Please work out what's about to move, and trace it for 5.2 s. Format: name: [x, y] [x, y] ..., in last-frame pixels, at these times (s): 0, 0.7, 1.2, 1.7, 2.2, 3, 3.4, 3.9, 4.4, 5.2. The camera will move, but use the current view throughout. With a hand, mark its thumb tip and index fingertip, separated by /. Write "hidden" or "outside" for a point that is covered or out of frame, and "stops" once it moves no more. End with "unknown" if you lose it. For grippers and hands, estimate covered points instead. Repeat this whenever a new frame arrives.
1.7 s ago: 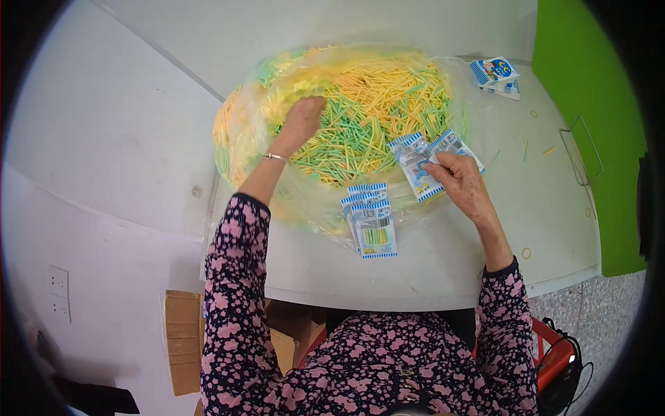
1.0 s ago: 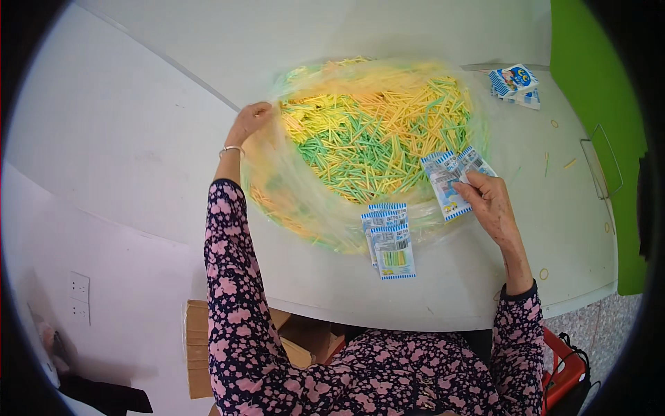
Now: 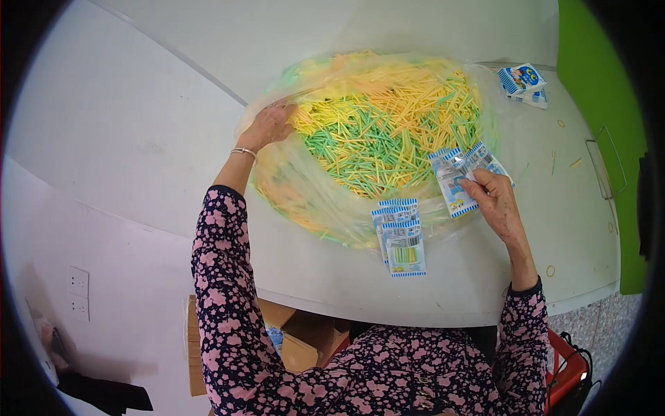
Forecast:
blue-striped clear packet: [455, 182] [454, 181] [445, 178] [428, 166] [422, 167] [424, 177] [426, 178] [414, 169] [411, 165] [418, 155]
bunch of yellow sticks: hidden hidden [331, 107] [370, 133] [363, 110] [383, 127] [393, 134] [386, 128] [394, 131] [420, 163]
left hand: [287, 126]/[293, 107] [292, 122]/[297, 111] [337, 112]/[336, 115] [373, 117]/[382, 123] [352, 88]/[367, 91] [385, 113]/[407, 125] [396, 128]/[418, 136] [394, 131]/[410, 132] [377, 104]/[389, 107] [415, 145]/[414, 120]
right hand: [464, 183]/[481, 196] [463, 182]/[481, 193] [455, 181]/[461, 191] [436, 171]/[435, 175] [428, 170]/[425, 178] [429, 179]/[425, 188] [430, 179]/[426, 188] [418, 168]/[414, 175] [419, 165]/[417, 175] [425, 161]/[413, 154]

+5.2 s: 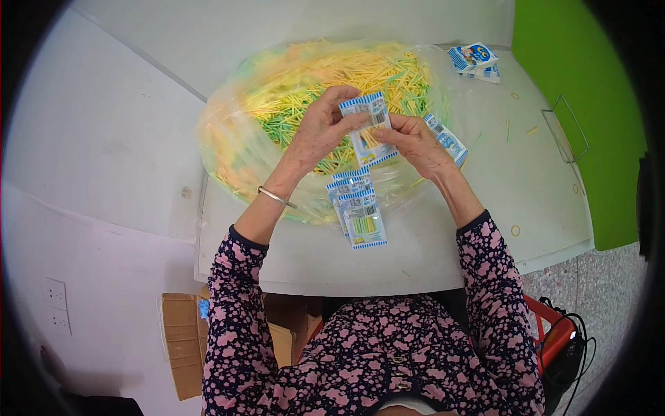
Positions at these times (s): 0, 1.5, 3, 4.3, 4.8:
blue-striped clear packet: [369, 129] [356, 231] stops
blue-striped clear packet: [446, 140] [412, 136] [422, 133] [352, 155] [295, 209]
bunch of yellow sticks: [371, 136] [358, 237] stops
left hand: [363, 118]/[362, 96] [398, 141]/[387, 127] [382, 137]/[374, 115] [312, 127]/[310, 130] [243, 170]/[235, 173]
right hand: [375, 133]/[363, 128] [419, 140]/[426, 135] [429, 136]/[426, 138] [362, 154]/[372, 157] [302, 205]/[305, 201]

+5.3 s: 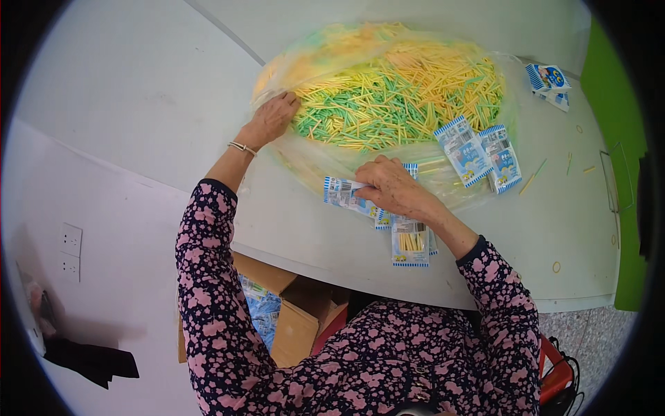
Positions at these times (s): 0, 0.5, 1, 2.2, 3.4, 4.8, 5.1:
blue-striped clear packet: [355, 196] [382, 156] [416, 152] [406, 144] [406, 152] [425, 151] [424, 152]
bunch of pale yellow sticks: hidden hidden hidden [348, 89] [411, 154] [428, 159] [426, 160]
left hand: [286, 111]/[291, 106] [291, 115]/[295, 111] [296, 104]/[295, 99] [353, 79]/[366, 91] [397, 135]/[399, 111] [350, 116]/[355, 113] [352, 105]/[356, 90]
right hand: [360, 196]/[369, 194] [393, 163]/[396, 161] [422, 154]/[419, 157] [415, 146]/[413, 154] [419, 158]/[408, 153] [426, 158]/[417, 157] [424, 158]/[417, 160]

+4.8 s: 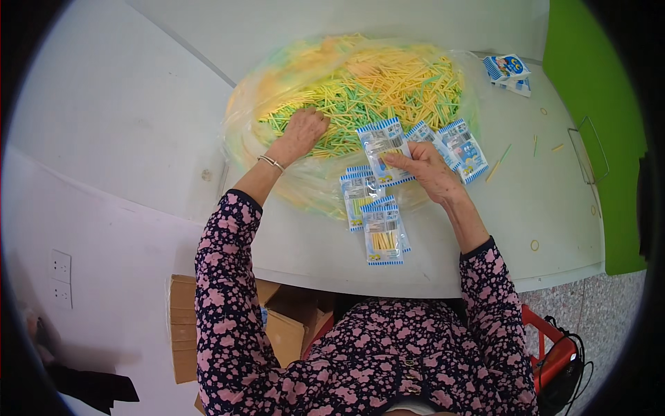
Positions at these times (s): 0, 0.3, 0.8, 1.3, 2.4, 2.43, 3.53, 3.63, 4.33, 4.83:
blue-striped clear packet: [387, 152] [386, 153] [379, 162] [379, 148] [372, 158] [371, 160] [399, 137] [397, 137] [382, 154] [379, 159]
bunch of pale yellow sticks: [390, 159] [389, 160] [382, 167] [382, 155] [377, 162] [375, 164] [400, 143] [398, 143] [385, 161] [382, 166]
single yellow stick: hidden hidden hidden hidden hidden hidden hidden hidden [337, 94] [362, 122]
left hand: [316, 128]/[320, 124] [316, 117]/[318, 103] [364, 122]/[362, 108] [375, 142]/[368, 115] [372, 163]/[368, 134] [371, 166]/[367, 136] [326, 124]/[324, 122] [332, 128]/[330, 125] [339, 90]/[336, 80] [355, 110]/[356, 106]
right hand: [387, 159]/[380, 159] [386, 159]/[381, 162] [380, 169]/[374, 169] [389, 156]/[376, 157] [376, 174]/[369, 173] [376, 175]/[368, 174] [403, 147]/[397, 149] [402, 147]/[396, 149] [391, 165]/[387, 170] [387, 170]/[382, 171]

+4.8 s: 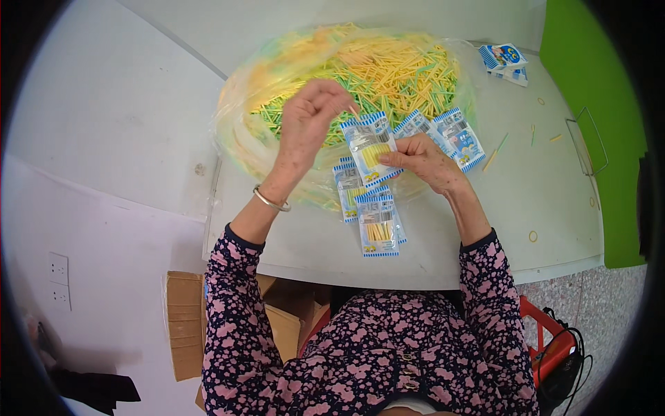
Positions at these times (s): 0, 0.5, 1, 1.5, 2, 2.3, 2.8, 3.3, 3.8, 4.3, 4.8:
blue-striped clear packet: [372, 150] [348, 157] [378, 213] stops
blue-striped clear packet: [419, 129] [419, 129] [423, 143] [422, 137] [399, 149] [400, 141] [402, 142] [408, 140] [399, 118] [382, 85] [393, 74]
bunch of pale yellow sticks: [375, 156] [352, 163] [378, 218] stops
bunch of green and yellow sticks: hidden hidden hidden hidden hidden hidden hidden hidden [308, 89] [360, 106] [342, 96]
left hand: [346, 100]/[347, 95] [339, 144]/[342, 141] [368, 193]/[366, 170] [415, 125]/[405, 118] [392, 131]/[393, 126] [327, 107]/[321, 103] [311, 143]/[323, 116] [317, 126]/[321, 117] [313, 80]/[321, 86] [353, 82]/[363, 79] [340, 84]/[347, 83]
right hand: [381, 161]/[375, 161] [386, 158]/[383, 158] [436, 137]/[445, 131] [433, 135]/[435, 126] [409, 142]/[417, 147] [411, 138]/[423, 146] [413, 139]/[422, 149] [415, 135]/[431, 148] [403, 118]/[401, 125] [384, 85]/[377, 80] [400, 77]/[397, 73]

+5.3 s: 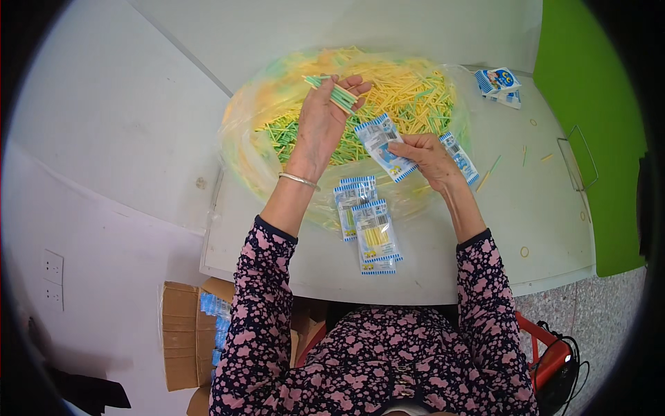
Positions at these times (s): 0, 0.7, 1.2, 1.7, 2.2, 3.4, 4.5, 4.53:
blue-striped clear packet: [387, 148] [386, 155] [375, 140] [371, 137] [377, 144] [378, 237] stops
blue-striped clear packet: [457, 159] [457, 159] [457, 159] [457, 159] [457, 159] [409, 153] [413, 161] [412, 162]
bunch of green and yellow sticks: [334, 94] [354, 113] [373, 145] [371, 144] [379, 149] [378, 242] stops
left hand: [329, 78]/[341, 78] [359, 107]/[373, 112] [333, 97]/[357, 102] [362, 121]/[361, 109] [378, 136]/[377, 121] [401, 154]/[394, 139] [402, 153]/[400, 147] [401, 156]/[400, 152]
right hand: [391, 146]/[388, 151] [391, 155]/[384, 158] [381, 141]/[374, 143] [375, 137]/[368, 135] [379, 155]/[378, 160] [414, 158]/[419, 148] [418, 165]/[415, 162] [418, 167]/[415, 164]

